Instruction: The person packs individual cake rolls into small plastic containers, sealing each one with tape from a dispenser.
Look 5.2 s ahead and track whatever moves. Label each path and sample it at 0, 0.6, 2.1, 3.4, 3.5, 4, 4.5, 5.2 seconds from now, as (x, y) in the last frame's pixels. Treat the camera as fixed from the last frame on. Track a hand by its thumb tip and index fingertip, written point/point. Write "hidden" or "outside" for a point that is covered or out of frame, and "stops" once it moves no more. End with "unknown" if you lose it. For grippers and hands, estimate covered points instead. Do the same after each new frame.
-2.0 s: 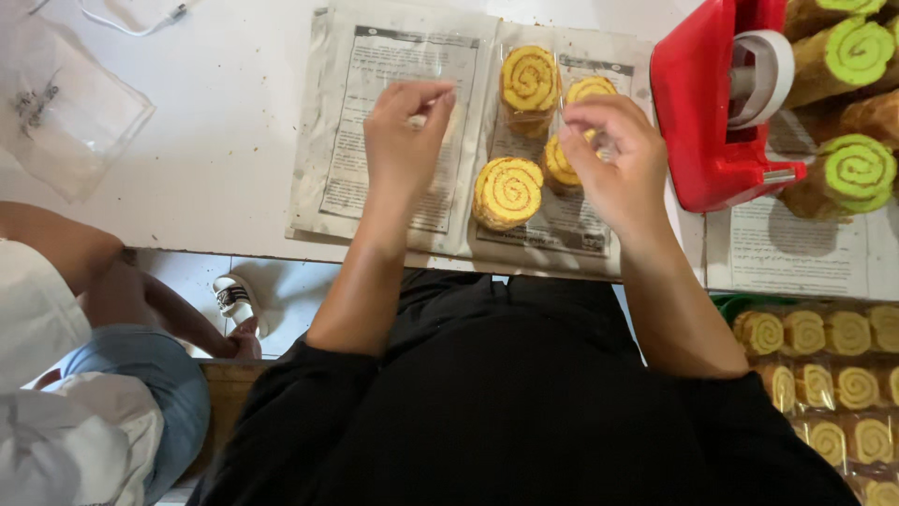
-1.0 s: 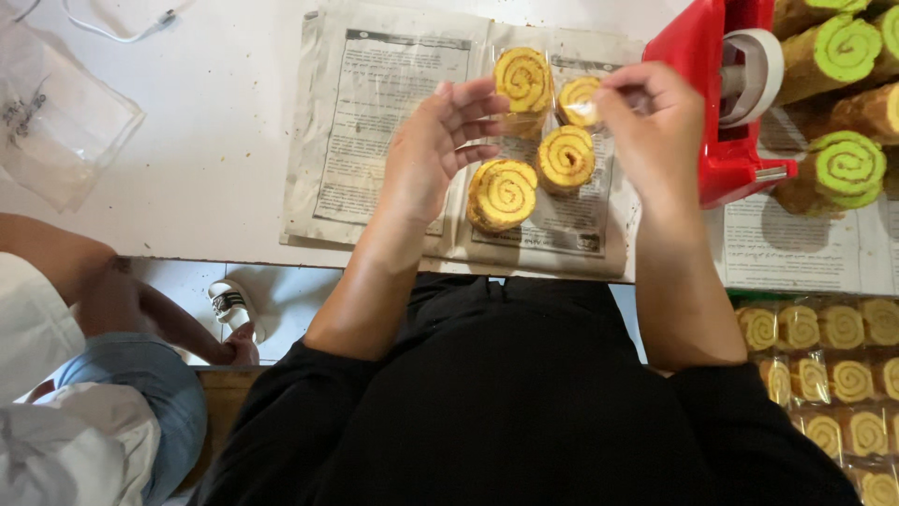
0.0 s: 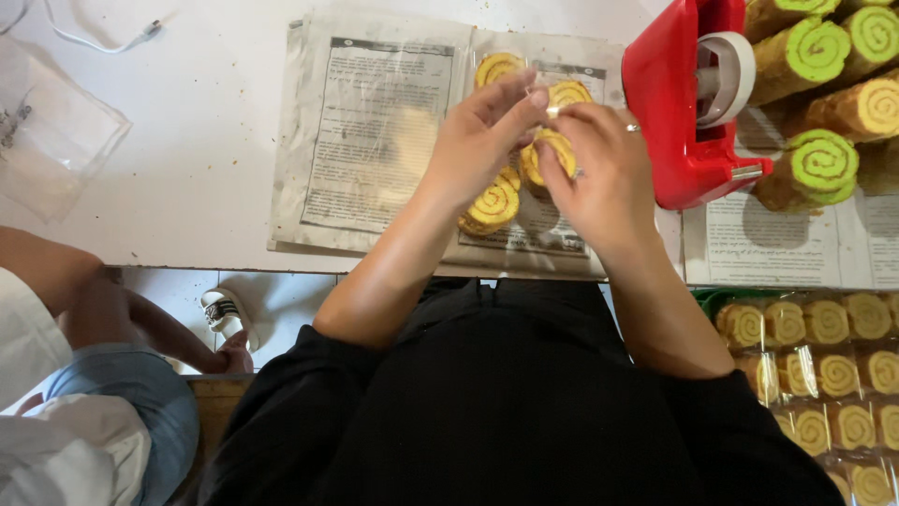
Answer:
yellow cake roll slice: (545, 157) (550, 156) (551, 149) (541, 164) (538, 161) (561, 167) (574, 173) (625, 170)
clear plastic wrapper: (545, 110) (475, 91) (545, 154) (543, 164) (543, 164) (563, 166) (576, 171) (612, 168)
left hand: (540, 98)/(534, 69) (480, 98)/(497, 84) (536, 165)/(552, 131) (528, 158)/(536, 128) (525, 156)/(533, 124) (551, 179)/(561, 133) (548, 181)/(565, 149) (595, 166)/(592, 141)
right hand: (548, 140)/(552, 123) (528, 187)/(554, 128) (545, 190)/(549, 93) (596, 177)/(585, 178) (570, 202)/(564, 210) (581, 187)/(594, 189) (591, 171)/(627, 177) (695, 187)/(776, 160)

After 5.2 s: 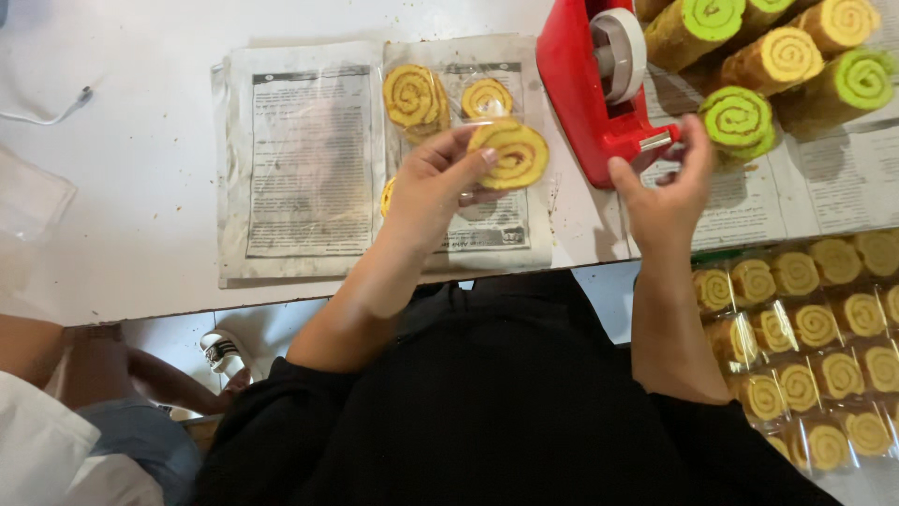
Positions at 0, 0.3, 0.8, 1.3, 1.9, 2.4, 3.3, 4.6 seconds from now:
red tape dispenser: (598, 90) (590, 89) (581, 84) stops
yellow cake roll slice: (508, 155) (497, 149) (499, 158) (497, 162) (493, 180) (477, 188) (452, 160) (447, 94)
clear plastic wrapper: (514, 155) (503, 149) (504, 158) (503, 162) (497, 180) (480, 188) (450, 161) (445, 93)
left hand: (494, 155)/(493, 131) (485, 147)/(484, 124) (485, 155)/(484, 132) (484, 161)/(484, 138) (481, 178)/(481, 151) (470, 192)/(475, 157) (424, 184)/(417, 132) (402, 164)/(366, 113)
right hand: (612, 159)/(679, 120) (569, 172)/(631, 136) (605, 125)/(607, 140) (607, 172)/(608, 188) (544, 215)/(550, 214) (469, 182)/(509, 120) (466, 159)/(473, 131) (409, 135)/(399, 128)

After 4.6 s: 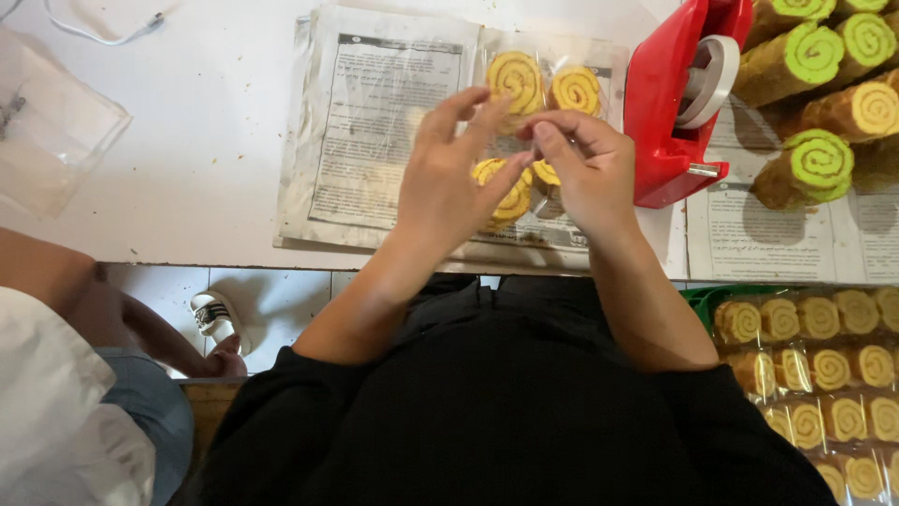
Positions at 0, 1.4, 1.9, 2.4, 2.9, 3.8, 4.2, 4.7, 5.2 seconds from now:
yellow cake roll slice: (501, 190) (569, 157) (546, 160) (548, 178) (548, 180) (562, 172) (599, 181) (622, 185) (618, 183)
clear plastic wrapper: (514, 129) (505, 158) (542, 162) (559, 159) (552, 180) (565, 172) (601, 182) (628, 184) (624, 183)
left hand: (523, 153)/(505, 96) (503, 163)/(528, 132) (525, 169)/(531, 140) (534, 182)/(543, 152) (522, 159)/(534, 147) (552, 185)/(553, 144) (568, 171)/(579, 150) (606, 182)/(604, 159) (600, 182)/(596, 156)
right hand: (537, 126)/(527, 117) (548, 200)/(585, 115) (535, 197)/(573, 94) (587, 117)/(585, 116) (587, 175)/(565, 169) (575, 187)/(589, 190) (613, 186)/(659, 179) (736, 155)/(721, 160) (720, 175)/(707, 190)

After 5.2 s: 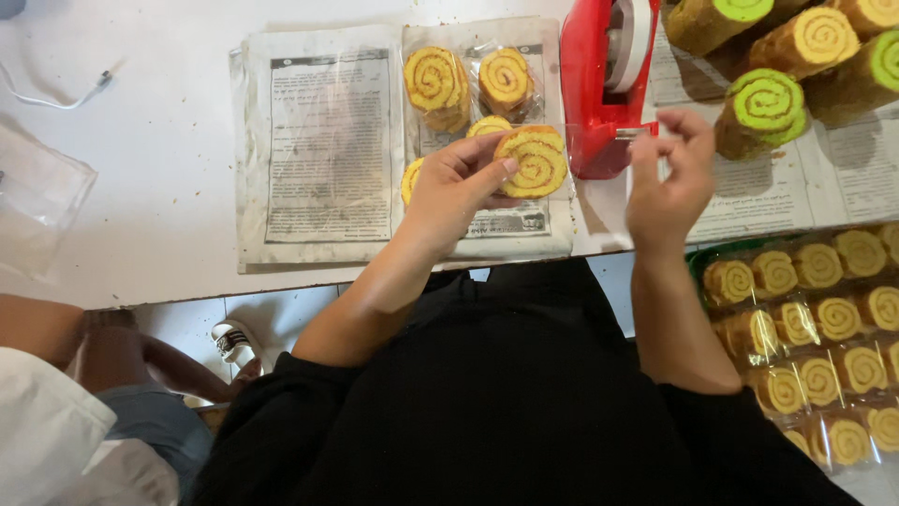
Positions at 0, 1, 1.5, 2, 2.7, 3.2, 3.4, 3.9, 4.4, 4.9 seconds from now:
yellow cake roll slice: (531, 162) (514, 171) (507, 179) (482, 179) (495, 70) stops
yellow cake roll slice: (417, 183) (417, 183) (417, 183) (417, 183) (417, 183) (417, 183) (417, 183) (417, 183) (423, 171) (431, 162)
clear plastic wrapper: (538, 160) (519, 170) (512, 179) (483, 176) (495, 70) stops
clear plastic wrapper: hidden hidden hidden hidden (348, 136) (381, 120) (401, 115) (358, 173) (347, 176) (421, 175)
left hand: (515, 163)/(514, 137) (502, 173)/(504, 144) (493, 183)/(499, 151) (463, 184)/(461, 134) (394, 168)/(357, 145) (360, 141)/(352, 119) (381, 150)/(383, 118) (339, 154)/(346, 122) (343, 153)/(346, 112) (390, 151)/(430, 132)
right hand: (644, 135)/(636, 153) (524, 155)/(523, 149) (526, 169)/(571, 142) (477, 172)/(479, 139) (498, 66)/(506, 55) (438, 124)/(438, 104) (430, 117)/(420, 106) (403, 173)/(410, 116) (427, 197)/(432, 128) (434, 202)/(431, 121)

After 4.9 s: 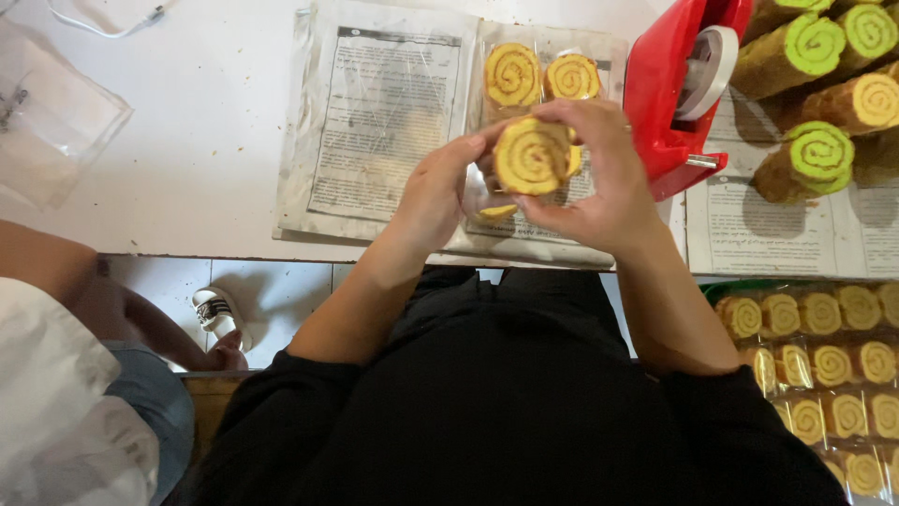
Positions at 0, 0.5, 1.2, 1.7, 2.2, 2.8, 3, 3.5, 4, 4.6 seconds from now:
yellow cake roll slice: (532, 156) (528, 164) (526, 171) (533, 165) (574, 178) (613, 188) (619, 188) (611, 184) (607, 187) (609, 193)
clear plastic wrapper: (503, 169) (538, 157) (532, 177) (540, 167) (580, 177) (624, 187) (630, 187) (621, 183) (617, 186) (618, 191)
left hand: (481, 139)/(518, 127) (501, 149)/(522, 142) (519, 169)/(522, 141) (530, 176)/(531, 133) (548, 173)/(565, 152) (603, 189)/(605, 176) (604, 189)/(611, 178) (599, 185)/(597, 169) (595, 187)/(594, 171) (596, 195)/(595, 176)
right hand: (519, 197)/(541, 116) (588, 98)/(586, 81) (570, 160)/(555, 165) (555, 198)/(562, 199) (593, 183)/(608, 192) (738, 149)/(728, 155) (707, 134)/(695, 146) (706, 174)/(693, 191) (703, 198)/(693, 214) (620, 181)/(628, 168)

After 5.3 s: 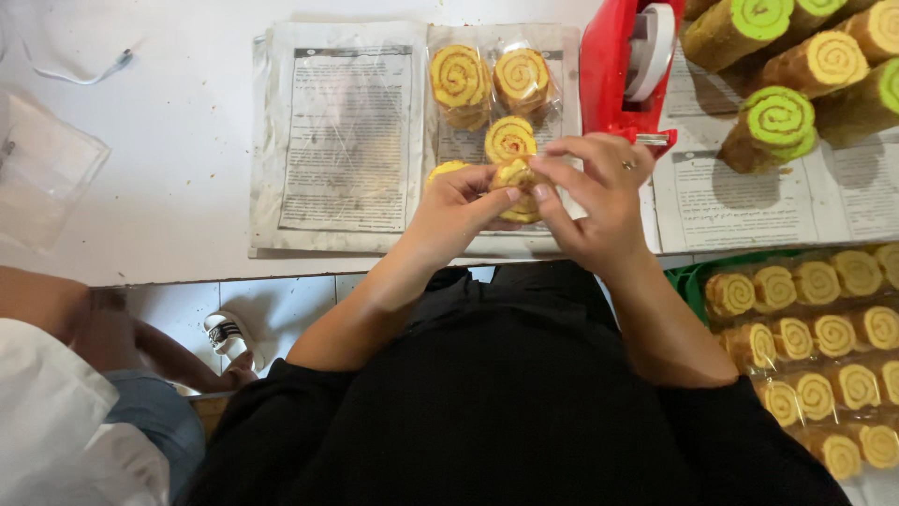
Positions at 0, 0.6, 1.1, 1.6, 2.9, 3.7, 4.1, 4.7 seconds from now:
yellow cake roll slice: (521, 190) (515, 68) (511, 61) stops
yellow cake roll slice: (448, 183) (448, 183) (448, 183) (448, 183) (458, 139) (454, 170) (457, 173) (463, 161)
clear plastic wrapper: (525, 190) (517, 68) (511, 58) stops
clear plastic wrapper: hidden hidden (363, 124) (425, 147) (397, 170) (450, 160) (460, 174) (469, 162)
left hand: (523, 191)/(524, 174) (412, 136)/(419, 116) (375, 148)/(364, 151) (395, 161)/(411, 140) (396, 162)/(406, 112) (392, 146)/(447, 139) (439, 169)/(446, 135) (448, 175)/(448, 125)
right hand: (537, 183)/(531, 166) (541, 50)/(543, 39) (522, 56)/(528, 51) (439, 113)/(444, 80) (451, 182)/(460, 96) (471, 133)/(465, 130) (488, 165)/(462, 169) (476, 182)/(489, 184)

